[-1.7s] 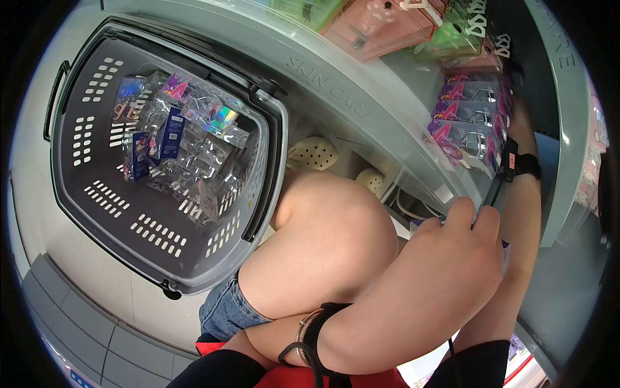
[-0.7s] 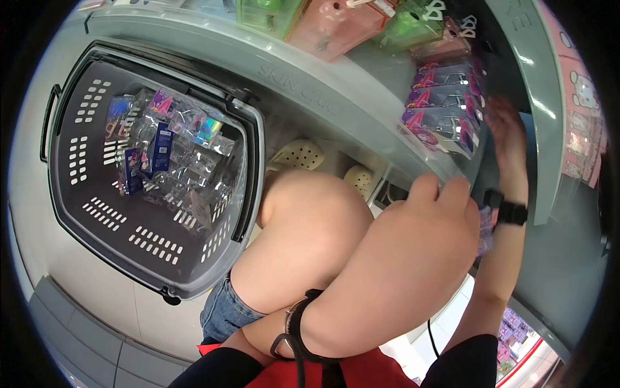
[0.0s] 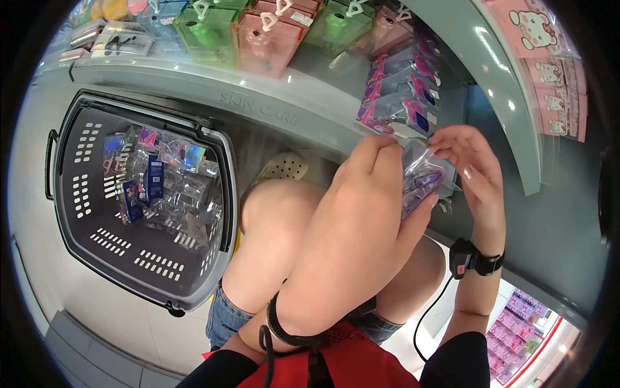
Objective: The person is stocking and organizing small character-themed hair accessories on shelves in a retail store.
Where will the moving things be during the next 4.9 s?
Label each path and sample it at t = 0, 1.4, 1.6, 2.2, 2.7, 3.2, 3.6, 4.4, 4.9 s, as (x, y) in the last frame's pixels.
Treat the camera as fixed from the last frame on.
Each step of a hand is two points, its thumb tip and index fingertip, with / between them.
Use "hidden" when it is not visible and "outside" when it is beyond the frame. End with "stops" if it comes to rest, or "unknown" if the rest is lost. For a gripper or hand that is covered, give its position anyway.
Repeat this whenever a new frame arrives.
left hand: (423, 194)/(396, 151) (427, 191)/(404, 154) (428, 192)/(405, 155) (415, 200)/(398, 164) (419, 195)/(400, 171) (418, 178)/(395, 163) (427, 213)/(406, 162) (150, 192)/(124, 180) (159, 190)/(129, 176)
right hand: (462, 169)/(441, 121) (458, 59)/(466, 47) (455, 54)/(464, 47) (447, 55)/(449, 53) (444, 46)/(437, 41) (459, 84)/(460, 79) (483, 168)/(471, 149) (441, 167)/(433, 151) (428, 165)/(419, 153)

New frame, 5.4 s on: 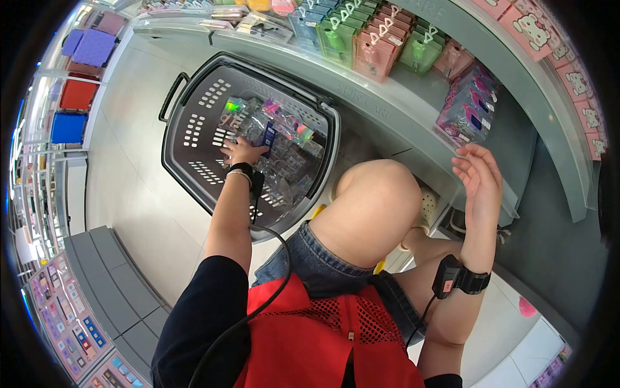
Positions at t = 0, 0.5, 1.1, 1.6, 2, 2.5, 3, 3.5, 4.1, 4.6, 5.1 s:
purple cartoon accessory packet with blue back: hidden hidden (293, 134) (423, 161) (441, 176) (418, 173) (393, 155) (397, 182) (398, 166) (405, 179) (409, 202)
purple cartoon accessory packet with blue back: (267, 138) (267, 138) (295, 155) (401, 192) (403, 192) (405, 186) hidden hidden hidden hidden hidden
left hand: (268, 147)/(240, 136) (262, 152)/(236, 140) (278, 159)/(272, 106) (402, 188)/(432, 176) (422, 243)/(415, 110) (394, 227)/(377, 124) (387, 211)/(367, 121) (364, 217)/(366, 134) (383, 193)/(345, 115) (389, 219)/(359, 130) (386, 222)/(368, 157)
right hand: (473, 152)/(467, 144) (473, 152)/(467, 143) (439, 177)/(434, 143) (476, 185)/(455, 149) (480, 185)/(468, 155) (464, 170)/(440, 139) (478, 151)/(427, 127) (471, 153)/(419, 127) (464, 152)/(419, 126) (466, 150)/(419, 123) unknown

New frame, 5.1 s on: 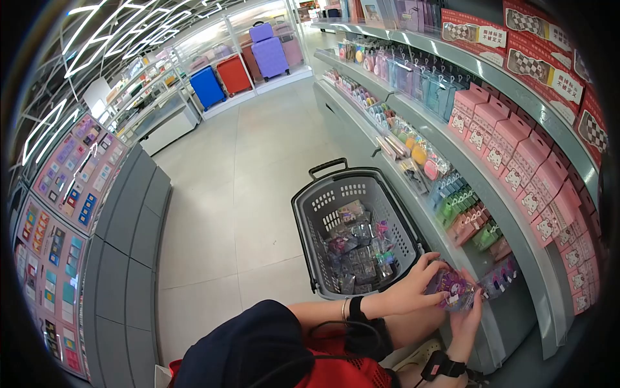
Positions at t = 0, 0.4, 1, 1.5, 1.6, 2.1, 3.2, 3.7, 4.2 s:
purple cartoon accessory packet with blue back: (455, 289) (453, 294) (455, 288) (461, 294) (462, 302) (453, 296) (439, 281) (439, 274) (441, 270)
left hand: (443, 295)/(447, 266) (443, 302)/(452, 262) (440, 294)/(452, 259) (444, 292)/(447, 271) (445, 289)/(446, 275) (439, 291)/(444, 278) (430, 267)/(435, 271) (429, 264)/(431, 269) (432, 265)/(435, 266)

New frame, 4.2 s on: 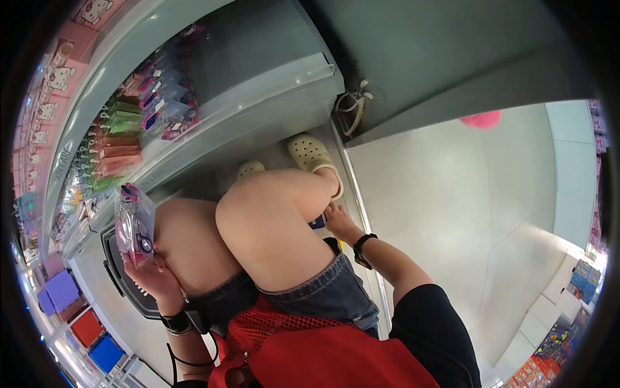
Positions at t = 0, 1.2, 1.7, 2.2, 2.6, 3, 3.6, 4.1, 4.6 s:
purple cartoon accessory packet with blue back: (135, 224) (129, 251) (139, 293) (134, 286) (150, 288) (170, 287) (147, 257) (210, 143) (192, 60)
purple cartoon accessory packet with blue back: (318, 221) (149, 365) (116, 320) (123, 313) (154, 296) (173, 295) (151, 266) (209, 153) (193, 62)
left hand: (122, 253)/(131, 234) (124, 271)/(120, 246) (138, 301)/(126, 272) (143, 302)/(119, 273) (146, 309)/(134, 284) (164, 321)/(146, 275) (118, 262)/(122, 234) (172, 175)/(187, 155) (152, 185)/(154, 163)
right hand: (328, 223)/(325, 218) outside (151, 331)/(94, 302) (120, 333)/(105, 270) (131, 261)/(145, 247) (145, 246)/(162, 242) (126, 222)/(141, 207) (211, 121)/(219, 119) (183, 55)/(196, 30)

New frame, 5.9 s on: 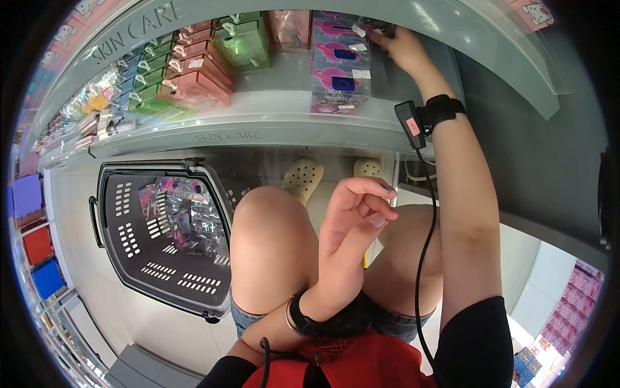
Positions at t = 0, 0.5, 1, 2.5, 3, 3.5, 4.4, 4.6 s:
left hand: (377, 221)/(385, 187) (358, 211)/(366, 185) (130, 207)/(131, 196) (176, 185)/(182, 179) (182, 176)/(179, 200) stops
right hand: (368, 32)/(378, 25) (393, 55)/(412, 46) (417, 90)/(413, 85) (421, 78)/(409, 69) (407, 67)/(396, 61) (397, 69)/(389, 66) stops

